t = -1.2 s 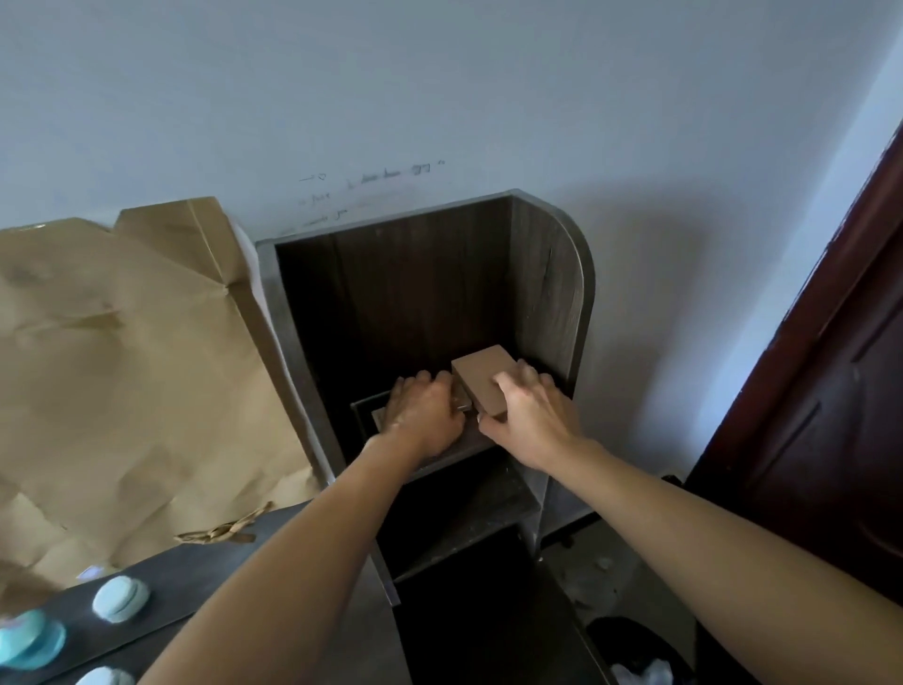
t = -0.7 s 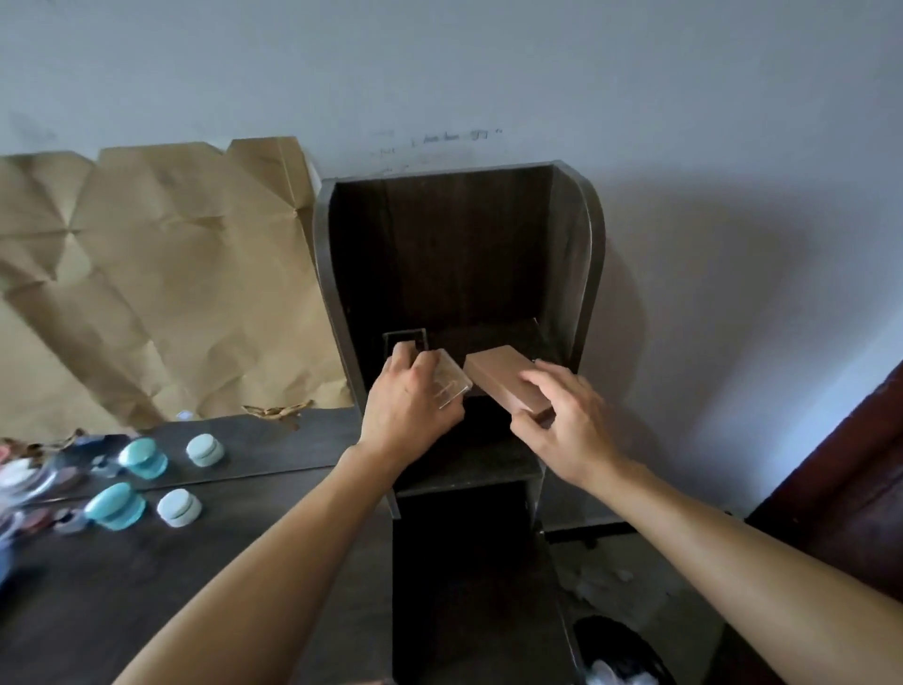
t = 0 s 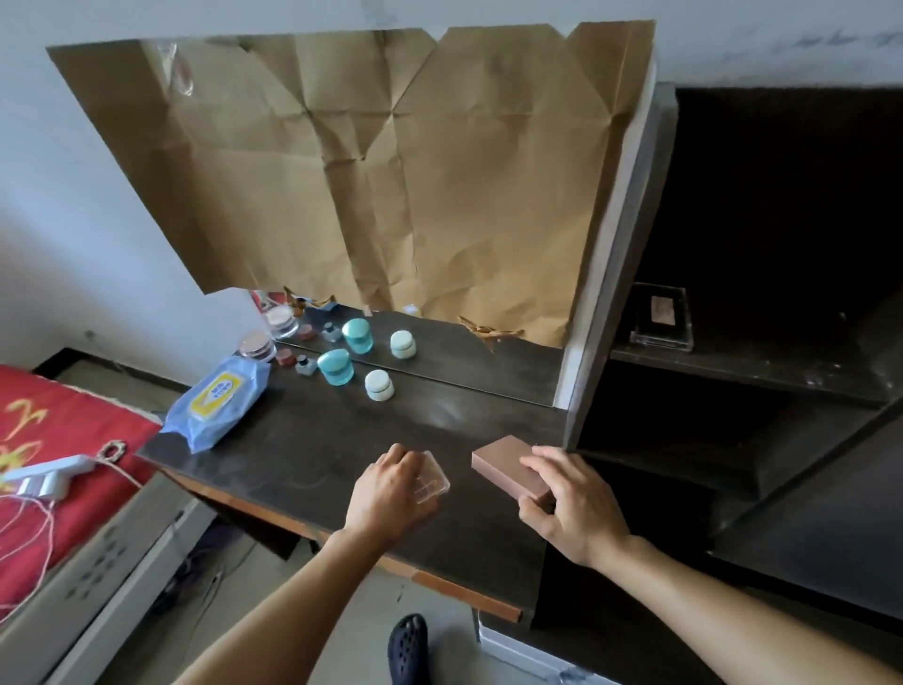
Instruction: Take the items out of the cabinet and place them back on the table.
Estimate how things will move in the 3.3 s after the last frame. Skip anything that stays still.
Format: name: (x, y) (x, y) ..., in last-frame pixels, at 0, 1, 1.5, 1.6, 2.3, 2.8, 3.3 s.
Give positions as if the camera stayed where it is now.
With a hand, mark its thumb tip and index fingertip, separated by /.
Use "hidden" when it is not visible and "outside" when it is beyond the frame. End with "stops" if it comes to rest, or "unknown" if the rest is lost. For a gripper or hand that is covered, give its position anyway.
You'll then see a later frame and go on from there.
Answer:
pink rectangular makeup palette: (512, 466) (440, 414) (437, 407) stops
small clear square makeup compact: (426, 477) (409, 404) (402, 398) stops
black rectangular makeup case: (662, 315) (662, 315) (662, 315) (662, 315) (638, 310) (684, 340) (546, 440)
left hand: (445, 499)/(426, 462) (387, 415)/(398, 399) (442, 412)/(442, 410) (464, 412)/(460, 414) (575, 378)/(568, 342) (581, 382)/(576, 359) (451, 441)/(454, 434)
right hand: (522, 497)/(525, 465) (410, 422)/(432, 398) (495, 430)/(503, 424) (518, 435)/(526, 427) (606, 328)/(641, 298) (671, 365)/(701, 343) (537, 464)/(554, 440)

